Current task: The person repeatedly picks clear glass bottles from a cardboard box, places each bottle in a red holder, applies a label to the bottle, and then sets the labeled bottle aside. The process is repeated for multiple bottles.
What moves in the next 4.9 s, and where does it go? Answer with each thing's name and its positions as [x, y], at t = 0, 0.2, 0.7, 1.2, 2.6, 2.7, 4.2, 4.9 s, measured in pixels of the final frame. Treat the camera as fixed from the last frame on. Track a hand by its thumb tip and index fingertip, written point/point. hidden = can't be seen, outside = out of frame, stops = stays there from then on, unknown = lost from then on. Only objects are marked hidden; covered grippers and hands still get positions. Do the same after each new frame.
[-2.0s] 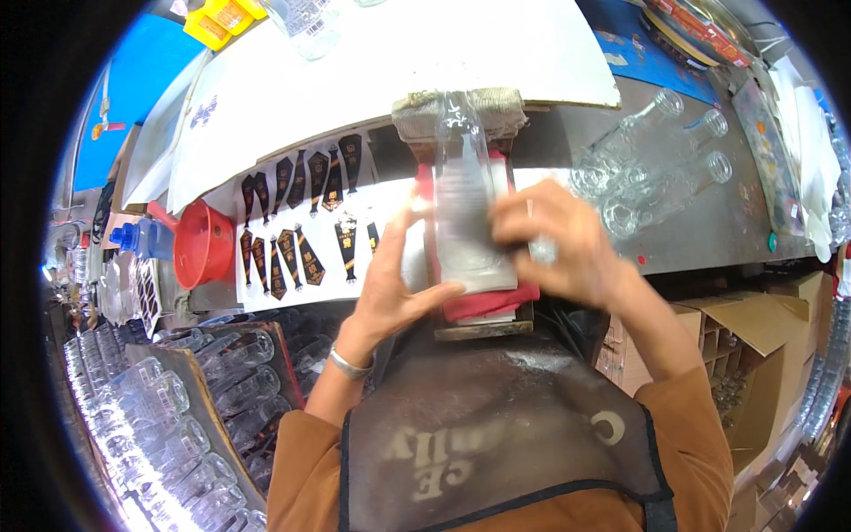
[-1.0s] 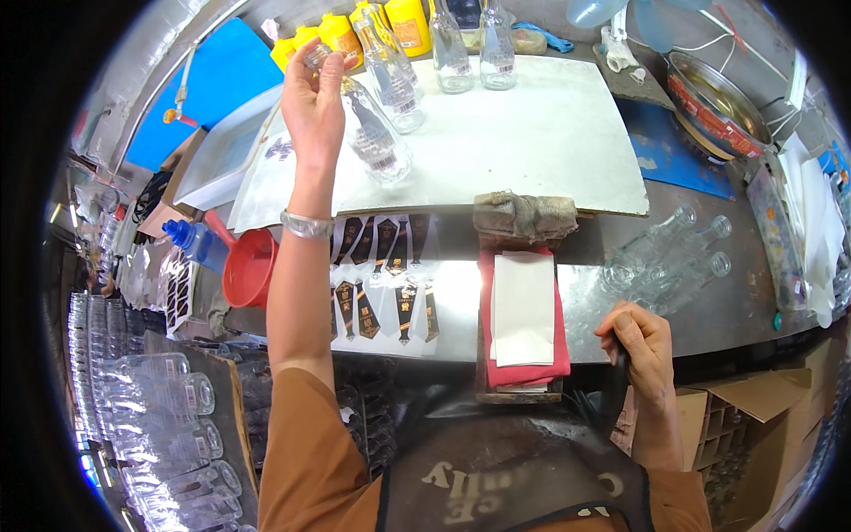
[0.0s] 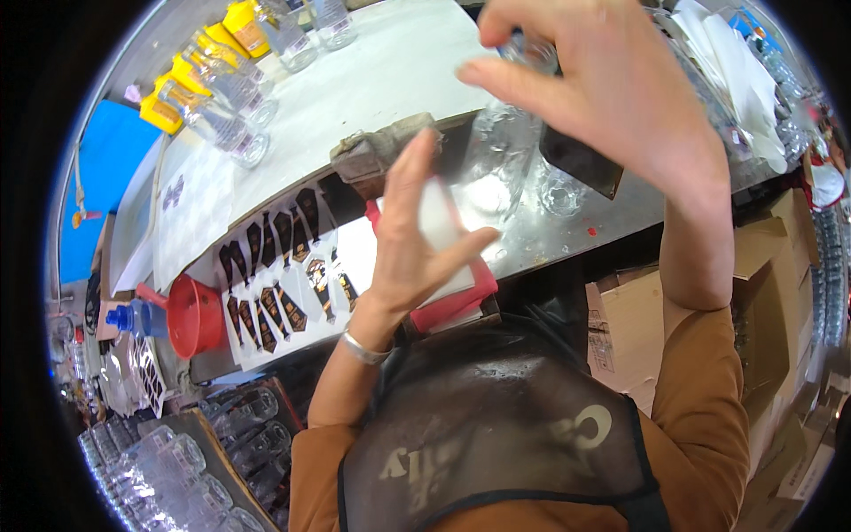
clear glass bottle: [503, 146] [419, 174] [411, 216] [405, 216] [391, 206] [391, 206] [410, 205] [408, 209]
black rubber squeegee: [581, 160] [506, 146] [494, 296] [488, 299] [426, 316] [427, 315] [475, 275] [457, 222]
black and gold tie-shaped decal: [319, 282] [319, 282] [319, 282] [319, 282] [323, 284] [326, 279] [420, 235] [421, 227]
left hand: [479, 225]/[422, 134] [453, 218]/[396, 152] [408, 244]/[380, 206] [411, 246]/[378, 206] [264, 294]/[304, 264] [254, 286]/[302, 249] [405, 208]/[393, 156] [410, 214]/[390, 166]
right hand: [471, 75]/[507, 49] [393, 62]/[430, 57] [440, 247]/[438, 217] [446, 245]/[438, 223] [391, 273]/[380, 249] [365, 282]/[356, 249] [424, 229]/[429, 186] [397, 158]/[415, 176]

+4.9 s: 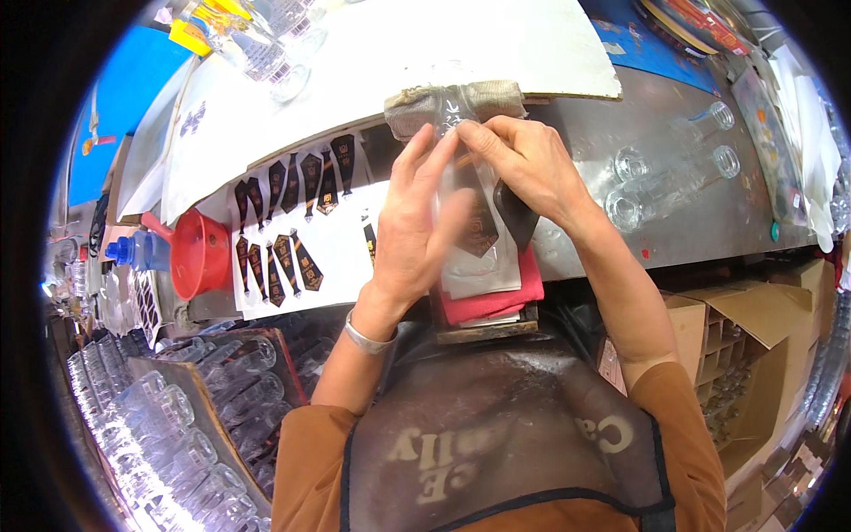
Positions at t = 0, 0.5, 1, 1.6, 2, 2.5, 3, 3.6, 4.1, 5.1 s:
black rubber squeegee: [515, 215] [515, 214] [522, 217] [512, 211] [512, 211] [512, 210] [515, 208] [522, 207] [522, 208] [491, 300]
black and gold tie-shaped decal: [473, 213] [475, 212] [470, 206] [468, 190] [468, 190] [468, 191] [467, 199] [468, 200] [470, 201] [478, 203]
left hand: [465, 196]/[451, 136] [465, 196]/[453, 131] [458, 204]/[428, 149] [471, 211]/[432, 149] [471, 211]/[434, 149] [475, 214]/[433, 150] [476, 217]/[436, 151] [476, 216]/[435, 152] [477, 216]/[435, 152] [487, 290]/[414, 171]
right hand: [462, 128]/[474, 150] [465, 124]/[474, 151] [478, 124]/[480, 155] [457, 128]/[475, 153] [457, 128]/[477, 156] [459, 129]/[474, 147] [458, 115]/[478, 154] [457, 117]/[478, 157] [457, 126]/[482, 157] [494, 297]/[465, 289]

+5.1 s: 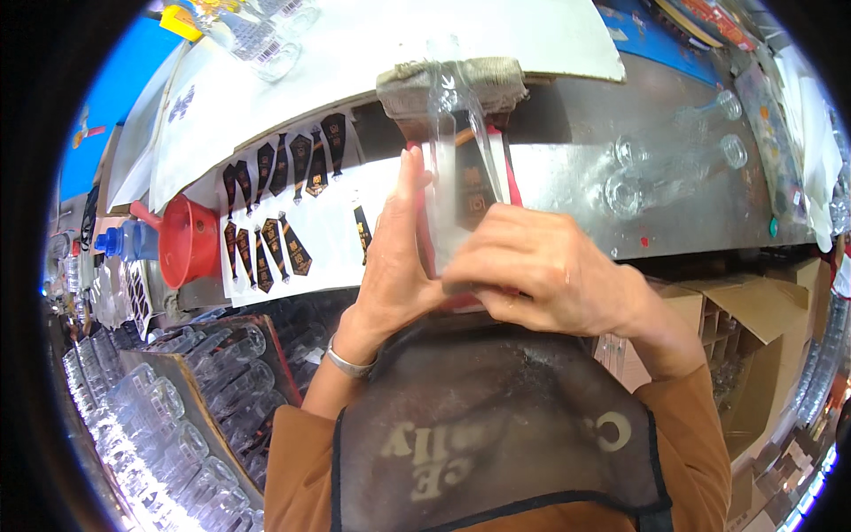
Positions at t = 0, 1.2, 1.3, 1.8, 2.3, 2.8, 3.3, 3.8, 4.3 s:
black rubber squeegee: [485, 287] [556, 123] [558, 134] [519, 185] [534, 160] [446, 82] [479, 199] [512, 309] [549, 307]
left hand: [480, 276]/[404, 149] [447, 91]/[450, 123] [446, 91]/[452, 122] [426, 101]/[454, 119] [399, 98]/[440, 119] [398, 173]/[399, 148] [471, 260]/[404, 157] [471, 258]/[402, 164] [476, 254]/[433, 173]
right hand: [488, 283]/[458, 275] [578, 92]/[552, 80] [574, 95]/[544, 94] [454, 96]/[478, 143] [506, 70]/[489, 114] [458, 75]/[428, 50] [499, 193]/[478, 173] [518, 310]/[501, 296] [511, 236]/[513, 203]

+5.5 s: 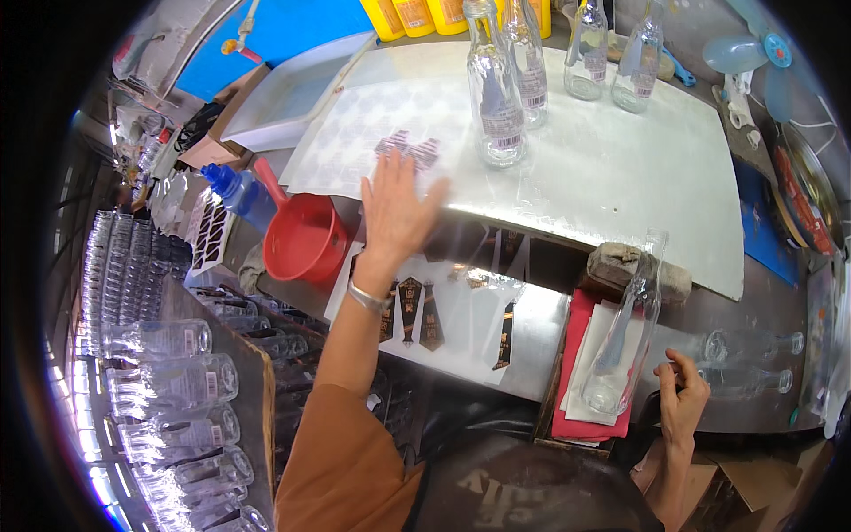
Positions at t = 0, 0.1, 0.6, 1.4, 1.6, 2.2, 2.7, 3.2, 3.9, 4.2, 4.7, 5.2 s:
black rubber squeegee: [678, 382] [677, 383] hidden hidden hidden [592, 379] [689, 409] [682, 435] [648, 438] [639, 435] [640, 437] [632, 428]
barcode label decal: [392, 145] [411, 157] [397, 179] [398, 180] [386, 189] [305, 214] [300, 211] [576, 228] [634, 348] [630, 346] stops
barcode label decal: [424, 154] [424, 154] [424, 154] [422, 181] [424, 175] [429, 169] stops
left hand: [444, 185]/[407, 156] [462, 203]/[426, 167] [408, 214]/[389, 179] [401, 210]/[393, 177] [389, 210]/[381, 182] [304, 215]/[297, 216] [296, 204]/[289, 209] [565, 243]/[567, 223] [601, 375]/[620, 351] [598, 372]/[611, 350] [600, 372]/[621, 349] [601, 374]/[635, 346]
right hand: [664, 367]/[670, 354] [665, 370]/[670, 357] [696, 375]/[701, 362] [437, 214]/[444, 191] [440, 213]/[449, 186] [542, 335]/[530, 295] [682, 358]/[688, 321] [693, 380]/[688, 356] [656, 383]/[646, 360] [646, 380]/[635, 365] [643, 383]/[630, 374] [633, 374]/[637, 363]

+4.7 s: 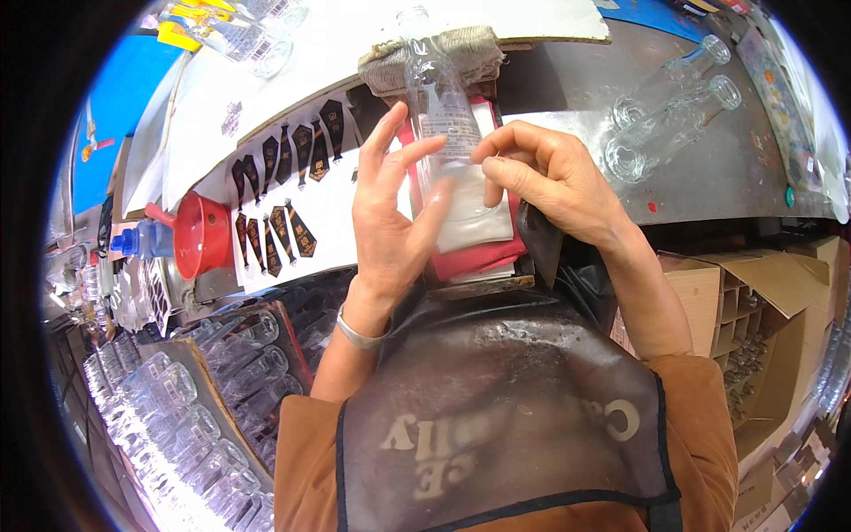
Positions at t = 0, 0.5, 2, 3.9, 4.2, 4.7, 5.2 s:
black rubber squeegee: [540, 239] [529, 234] [530, 224] [531, 218] [522, 218] [521, 219] [537, 157]
left hand: [444, 183]/[442, 144] [445, 185]/[453, 132] [428, 171]/[407, 116] [435, 166]/[434, 116] [452, 171]/[444, 115] stops
right hand: [487, 166]/[479, 168] [482, 166]/[484, 152] [482, 145]/[477, 131] [479, 149]/[479, 135] [468, 156]/[479, 137] [467, 158]/[480, 135] [517, 114]/[501, 116]

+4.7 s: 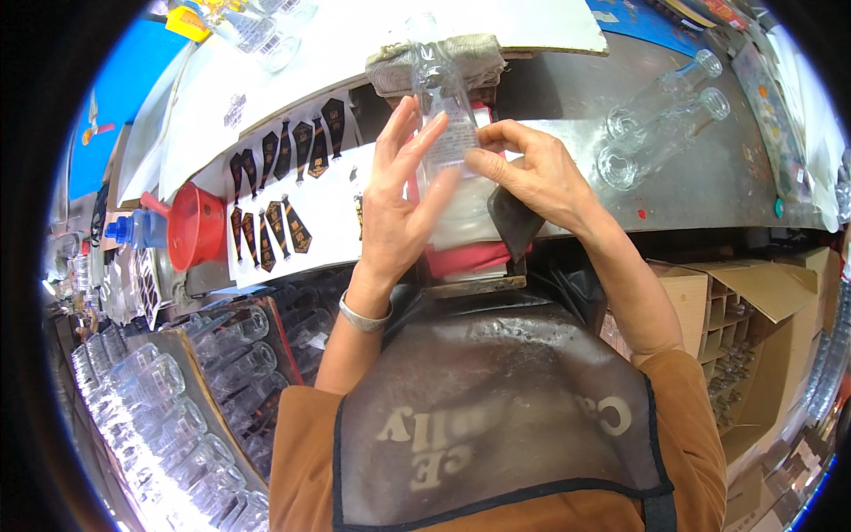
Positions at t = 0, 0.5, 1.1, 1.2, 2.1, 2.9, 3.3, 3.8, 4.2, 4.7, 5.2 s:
black rubber squeegee: [515, 221] [532, 161] [492, 69] [481, 78] [441, 132] [421, 208] [464, 80] [475, 167] [480, 88] [452, 56] [461, 201]
left hand: [452, 174]/[446, 119] [452, 175]/[449, 122] [456, 176]/[442, 118] [456, 176]/[423, 107] [481, 219]/[394, 132] [465, 228]/[373, 134] [444, 229]/[386, 133] [440, 230]/[383, 134] [462, 228]/[401, 148] [481, 228]/[376, 141] [401, 129]/[389, 96]
right hand: [466, 160]/[478, 139] [515, 120]/[500, 121] [493, 69]/[480, 42] [485, 69]/[468, 45] [461, 182]/[436, 170] [449, 191]/[430, 178] [479, 119]/[459, 98] [503, 182]/[488, 157] [485, 82]/[475, 50] [460, 111]/[447, 94] [501, 208]/[483, 187]

